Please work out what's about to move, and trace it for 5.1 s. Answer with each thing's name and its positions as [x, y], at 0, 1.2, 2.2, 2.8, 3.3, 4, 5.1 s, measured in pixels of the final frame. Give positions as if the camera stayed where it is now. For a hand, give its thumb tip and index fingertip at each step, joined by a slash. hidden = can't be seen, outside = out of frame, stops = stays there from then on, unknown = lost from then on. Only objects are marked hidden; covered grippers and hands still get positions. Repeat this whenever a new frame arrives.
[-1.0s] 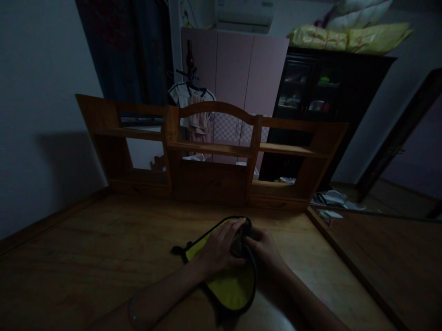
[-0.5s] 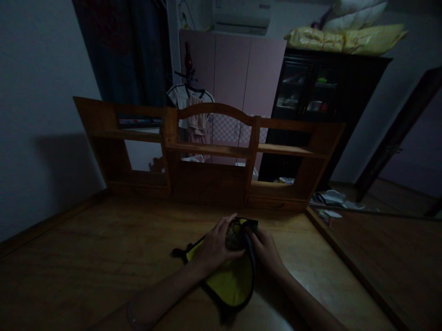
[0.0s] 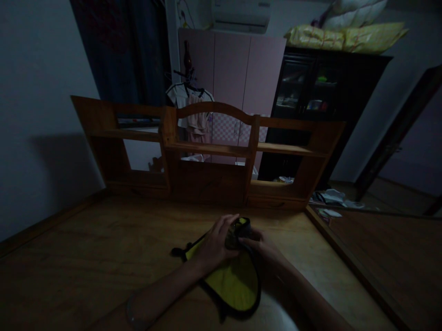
small dark round glass jar: [233, 236] [237, 248] [238, 247] [236, 239] [235, 241] [240, 253] [243, 256]
left hand: [241, 251]/[239, 217] [243, 263]/[249, 227] [243, 263]/[249, 227] [245, 256]/[242, 219] [244, 257]/[242, 220] [245, 270]/[251, 233] [244, 278]/[253, 235]
right hand: [242, 240]/[238, 230] [243, 244]/[238, 237] [244, 243]/[239, 235] [249, 227]/[242, 224] [246, 229]/[240, 226] [244, 240]/[239, 231] [248, 247]/[244, 217]

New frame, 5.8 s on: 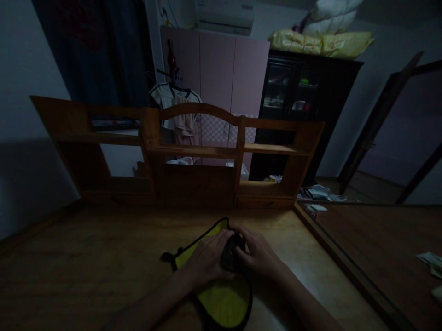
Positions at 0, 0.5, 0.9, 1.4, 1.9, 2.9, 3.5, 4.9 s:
right hand: [238, 249]/[231, 226] [240, 239]/[232, 236] [236, 241]/[230, 231] [235, 250]/[229, 228] [236, 248]/[228, 229] [236, 248]/[230, 236] [236, 246]/[235, 247] [238, 242]/[231, 236]

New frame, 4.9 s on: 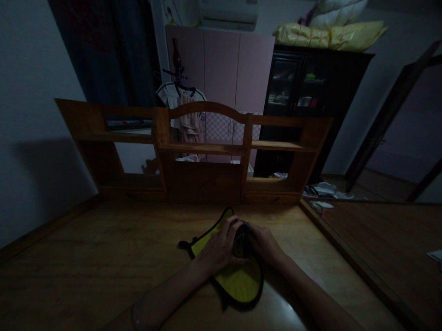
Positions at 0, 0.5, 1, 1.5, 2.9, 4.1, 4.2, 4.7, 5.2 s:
yellow cloth with dark trim: [232, 268] [234, 266] [238, 260] [237, 263] [226, 260] [229, 234] [228, 231] [226, 235] [231, 237]
small dark round glass jar: [240, 243] [238, 239] [239, 235] [237, 238] [238, 240] [237, 236] [236, 233] [242, 237] [242, 234]
left hand: [249, 262]/[244, 223] [248, 255]/[240, 221] [243, 252]/[241, 218] [245, 259]/[238, 223] [247, 259]/[241, 222] [239, 251]/[239, 215] [238, 252]/[237, 214] [237, 255]/[243, 223] [243, 250]/[246, 219]
right hand: [247, 234]/[240, 228] [249, 236]/[245, 228] [251, 231]/[249, 225] [249, 231]/[247, 230] [243, 243]/[239, 221] [250, 231]/[243, 218] [249, 232]/[242, 218] [243, 237]/[238, 224] [249, 233]/[244, 228]

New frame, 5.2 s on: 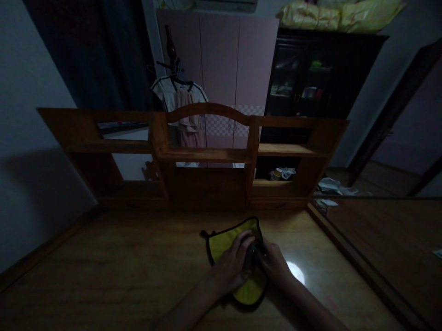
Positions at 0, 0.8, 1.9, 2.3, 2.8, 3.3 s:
yellow cloth with dark trim: [238, 259] [240, 272] [241, 278] [240, 279] [240, 278] [240, 271]
small dark round glass jar: [251, 256] [249, 259] [240, 249] stops
left hand: [252, 272]/[254, 239] [253, 278]/[252, 238] [251, 264]/[240, 232] [249, 260]/[244, 233] [244, 255]/[242, 232] [241, 253]/[242, 233]
right hand: [257, 252]/[251, 245] [257, 253]/[254, 248] [255, 266]/[244, 251] [250, 268]/[240, 252] [248, 275]/[238, 249] [254, 275]/[242, 256]

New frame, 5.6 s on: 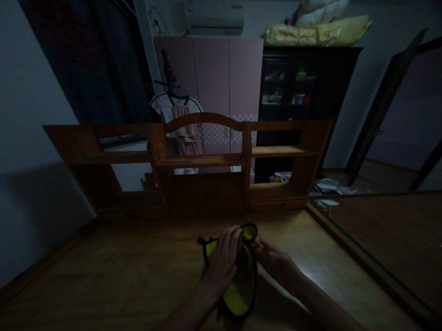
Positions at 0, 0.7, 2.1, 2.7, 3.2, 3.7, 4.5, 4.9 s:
yellow cloth with dark trim: hidden [237, 272] [236, 279] [237, 280] [236, 280] [236, 282] [234, 277] [236, 276]
small dark round glass jar: [242, 244] [241, 247] [243, 251] [243, 253] [244, 250] [244, 250] [243, 247] [243, 245]
left hand: [232, 257]/[243, 230] [232, 262]/[246, 233] [245, 260]/[245, 232] [247, 268]/[246, 236] [249, 266]/[245, 230] [245, 264]/[246, 234] [244, 262]/[242, 229] [244, 259]/[240, 230]

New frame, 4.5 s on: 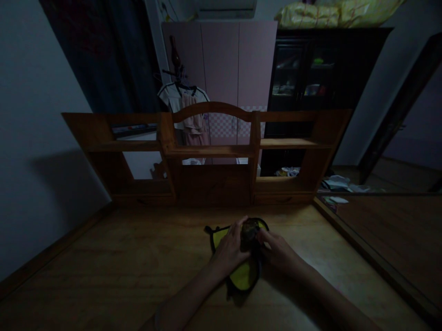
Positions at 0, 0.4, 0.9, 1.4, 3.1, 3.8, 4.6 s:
left hand: [249, 250]/[248, 219] [248, 247]/[246, 220] [253, 252]/[248, 224] [251, 252]/[246, 224] [243, 240]/[250, 218] [254, 244]/[254, 222] [245, 242]/[246, 218]

